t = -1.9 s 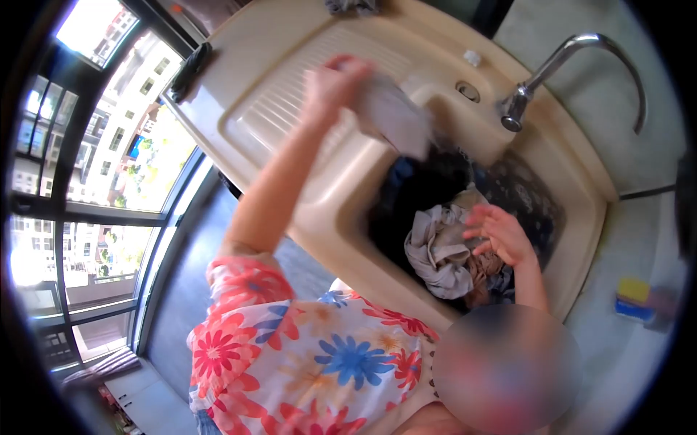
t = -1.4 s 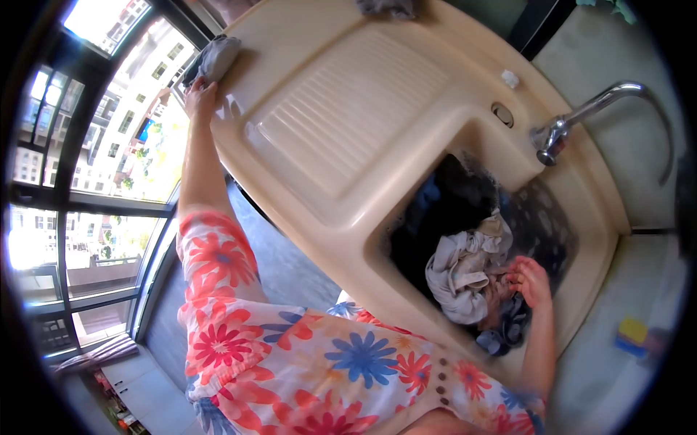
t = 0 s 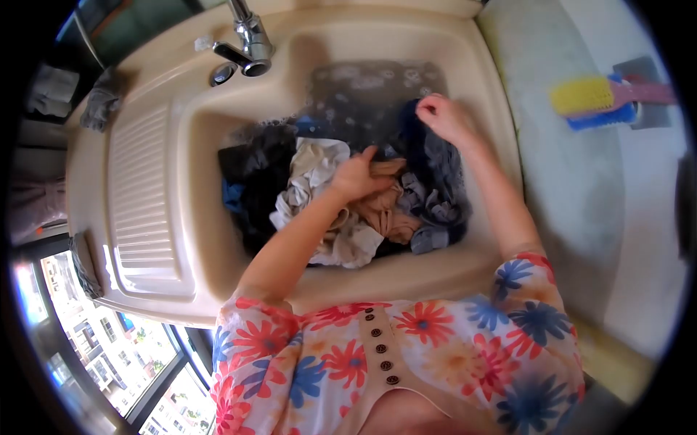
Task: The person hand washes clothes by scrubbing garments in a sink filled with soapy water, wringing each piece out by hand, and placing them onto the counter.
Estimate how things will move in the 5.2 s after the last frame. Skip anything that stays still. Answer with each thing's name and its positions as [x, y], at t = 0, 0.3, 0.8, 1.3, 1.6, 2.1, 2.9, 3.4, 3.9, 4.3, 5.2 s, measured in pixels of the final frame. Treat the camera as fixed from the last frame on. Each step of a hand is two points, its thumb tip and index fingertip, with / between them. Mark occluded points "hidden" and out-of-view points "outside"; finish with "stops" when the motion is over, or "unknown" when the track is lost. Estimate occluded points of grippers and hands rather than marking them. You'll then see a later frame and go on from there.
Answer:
navy blue sock: [413, 122] [416, 151] [467, 176] [441, 228] [450, 221] stops
blue-gray garment: [441, 156] [441, 156] [441, 156] [443, 149] [434, 83] [376, 96] [378, 88] [387, 67] [362, 81] [357, 92] [384, 80]
left hand: [387, 176]/[371, 150] [363, 148]/[358, 153] [343, 116]/[336, 108] [437, 172]/[438, 161] [420, 40]/[427, 42] [356, 150]/[350, 141] [348, 104]/[347, 100] [344, 139]/[343, 116] [351, 94]/[346, 87] [332, 82]/[350, 88] [350, 110]/[335, 98]
right hand: [416, 115]/[416, 111] [416, 141]/[412, 132] [482, 163]/[475, 157] [455, 221]/[450, 206] [428, 150]/[443, 119] [388, 113]/[397, 108] [380, 65]/[370, 64] [374, 78]/[376, 72] [385, 108]/[392, 92] [353, 115]/[354, 104] [390, 103]/[405, 84]

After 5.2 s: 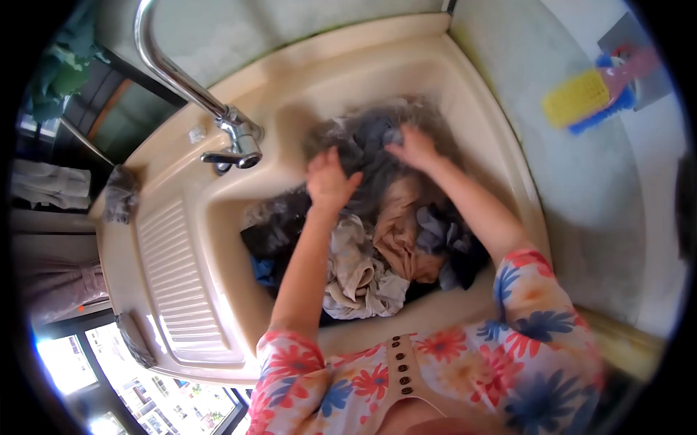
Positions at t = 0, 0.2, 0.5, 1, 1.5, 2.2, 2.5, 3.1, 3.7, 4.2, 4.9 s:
blue-gray garment: [372, 139] [373, 165] [347, 181] [351, 166] [374, 169] [355, 192] [384, 174] [400, 153] [369, 163] [362, 188] [365, 170]
left hand: [352, 169]/[336, 158] [349, 163]/[348, 156] [333, 169]/[348, 162] [342, 169]/[349, 169] [341, 162]/[350, 162] [343, 193]/[351, 190] [386, 181]/[381, 179] [406, 208]/[412, 200] [327, 159]/[335, 153] [350, 179]/[364, 173] [335, 171]/[334, 159]
right hand: [389, 148]/[400, 123] [406, 139]/[403, 130] [334, 210]/[338, 197] [349, 161]/[365, 161] [404, 135]/[405, 125] [342, 203]/[349, 198] [390, 140]/[403, 142] [400, 117]/[408, 122] [398, 125]/[400, 124] [345, 167]/[354, 167] [405, 139]/[407, 127]

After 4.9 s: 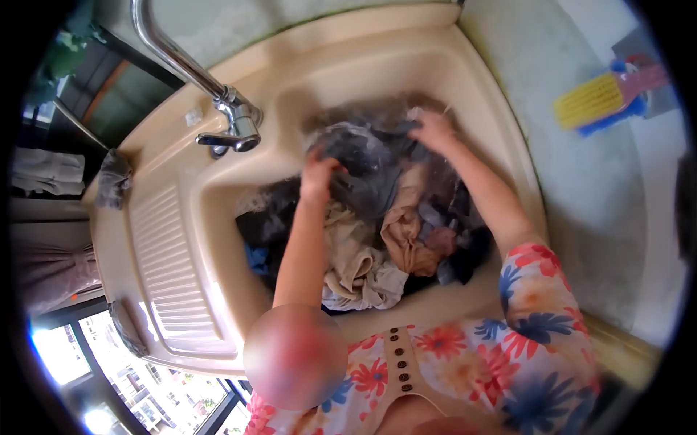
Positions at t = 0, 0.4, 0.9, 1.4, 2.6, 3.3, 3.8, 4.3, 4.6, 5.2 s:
blue-gray garment: [366, 158] [366, 162] [377, 132] [361, 167] [373, 148] [339, 173] [374, 157] [379, 116] [371, 148] [364, 117]
left hand: [335, 157]/[334, 145] [350, 165]/[351, 159] [345, 160]/[341, 140] [331, 145]/[353, 141] [338, 146]/[345, 149] [323, 152]/[332, 145] [338, 163]/[331, 161] [336, 179]/[333, 170] [339, 186]/[333, 171] [351, 92]/[330, 50]
right hand: [408, 128]/[410, 116] [384, 148]/[382, 130] [396, 132]/[396, 116] [337, 218]/[327, 208] [395, 120]/[396, 112] [353, 181]/[344, 165] [407, 134]/[403, 126] [397, 82]/[387, 55] [396, 156]/[388, 142] [380, 76]/[351, 46]

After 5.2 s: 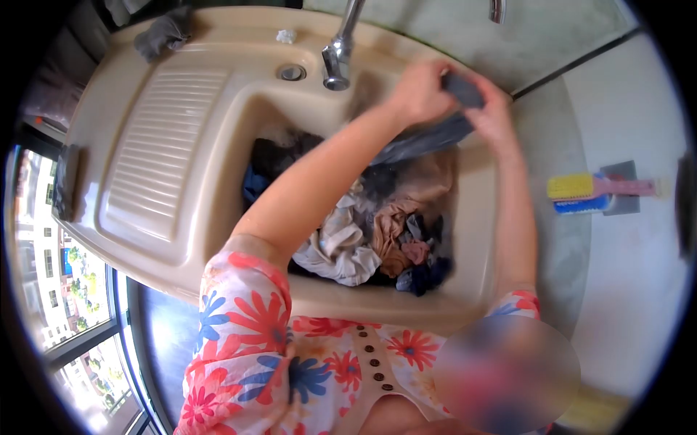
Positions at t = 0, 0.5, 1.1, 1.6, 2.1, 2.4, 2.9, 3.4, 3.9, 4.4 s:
blue-gray garment: [441, 122] [392, 146] [393, 150] [444, 124] [399, 155] [395, 171] [372, 223] [391, 165] [383, 180] [399, 204]
left hand: [450, 102]/[452, 73] [372, 143]/[376, 151] [350, 147]/[348, 141] [350, 154]/[352, 148] [370, 172]/[374, 169] [370, 161]/[388, 172] [368, 167]/[389, 178] [374, 147]/[399, 138] [404, 196]/[393, 186] [396, 169]/[421, 178]
right hand: [464, 106]/[462, 79] [401, 160]/[404, 149] [437, 159]/[438, 152] [485, 114]/[479, 94] [413, 169]/[413, 156] [409, 169]/[396, 155] [400, 271]/[376, 269] [414, 158]/[390, 136] [373, 149]/[377, 147] [424, 164]/[388, 155]

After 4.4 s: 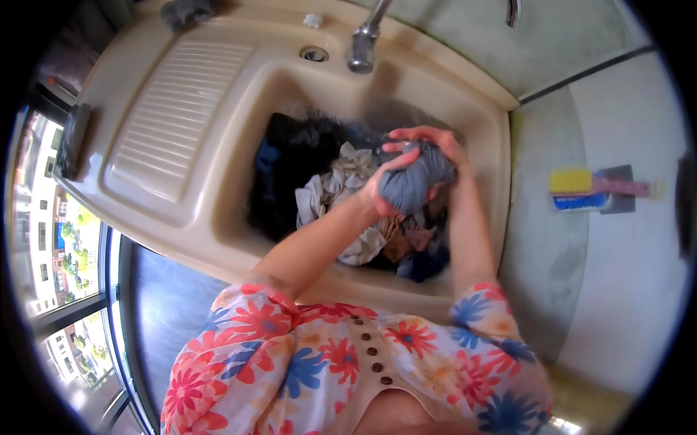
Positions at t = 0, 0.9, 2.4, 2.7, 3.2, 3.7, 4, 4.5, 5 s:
blue-gray garment: [414, 177] [401, 162] [91, 130] [89, 136] stops
white garment with blue print: [353, 169] [353, 169] [353, 169] [353, 169] [364, 193] [425, 156] [420, 159] [413, 140] [414, 125]
small cream cloth: hidden hidden hidden hidden [351, 158] [302, 136] [292, 138] stops
left hand: [411, 148]/[434, 160] [418, 181]/[409, 175] [87, 147]/[88, 128] [182, 97]/[187, 81] [342, 154]/[348, 149] [315, 134]/[322, 124] [398, 164]/[396, 153] [382, 134]/[391, 140] [391, 138]/[387, 139]
right hand: [439, 145]/[405, 135] [392, 128]/[394, 140] [401, 190]/[400, 184] [361, 227]/[363, 212] [352, 219]/[352, 206] [463, 138]/[462, 137] [425, 151]/[427, 150] [377, 137]/[383, 139] [420, 142]/[429, 143]

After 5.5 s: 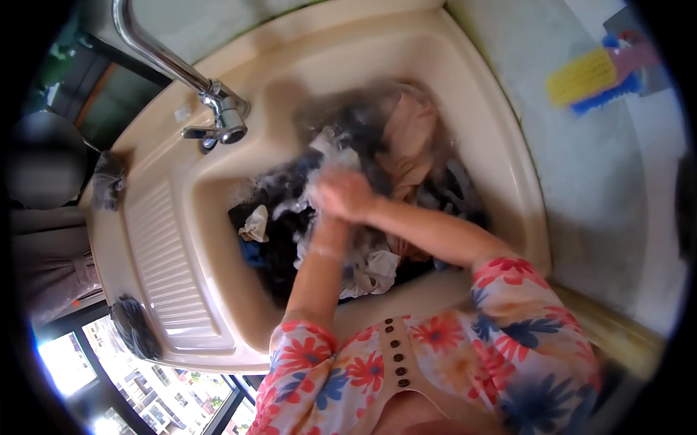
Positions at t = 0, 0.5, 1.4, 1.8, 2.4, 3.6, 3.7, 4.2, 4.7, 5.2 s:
white garment with blue print: [332, 163] [360, 169] [346, 151] [353, 130] [360, 114] [361, 161] [360, 162] [363, 180] [369, 98] [365, 161]
left hand: [327, 160]/[344, 149] [330, 141]/[343, 140] [314, 145]/[319, 140] [337, 178]/[326, 153] [306, 129]/[327, 131] [323, 143]/[330, 149] [319, 146]/[327, 150] [334, 133]/[337, 116] [296, 127]/[294, 118] [344, 158]/[330, 145]
right hand: [317, 184]/[321, 174] [349, 132]/[357, 132] [367, 124]/[378, 127] [374, 139]/[391, 133] [372, 64]/[370, 61] [390, 116]/[384, 112] [391, 118]/[385, 115] [367, 196]/[359, 161] [358, 60]/[350, 49] [377, 145]/[383, 141]

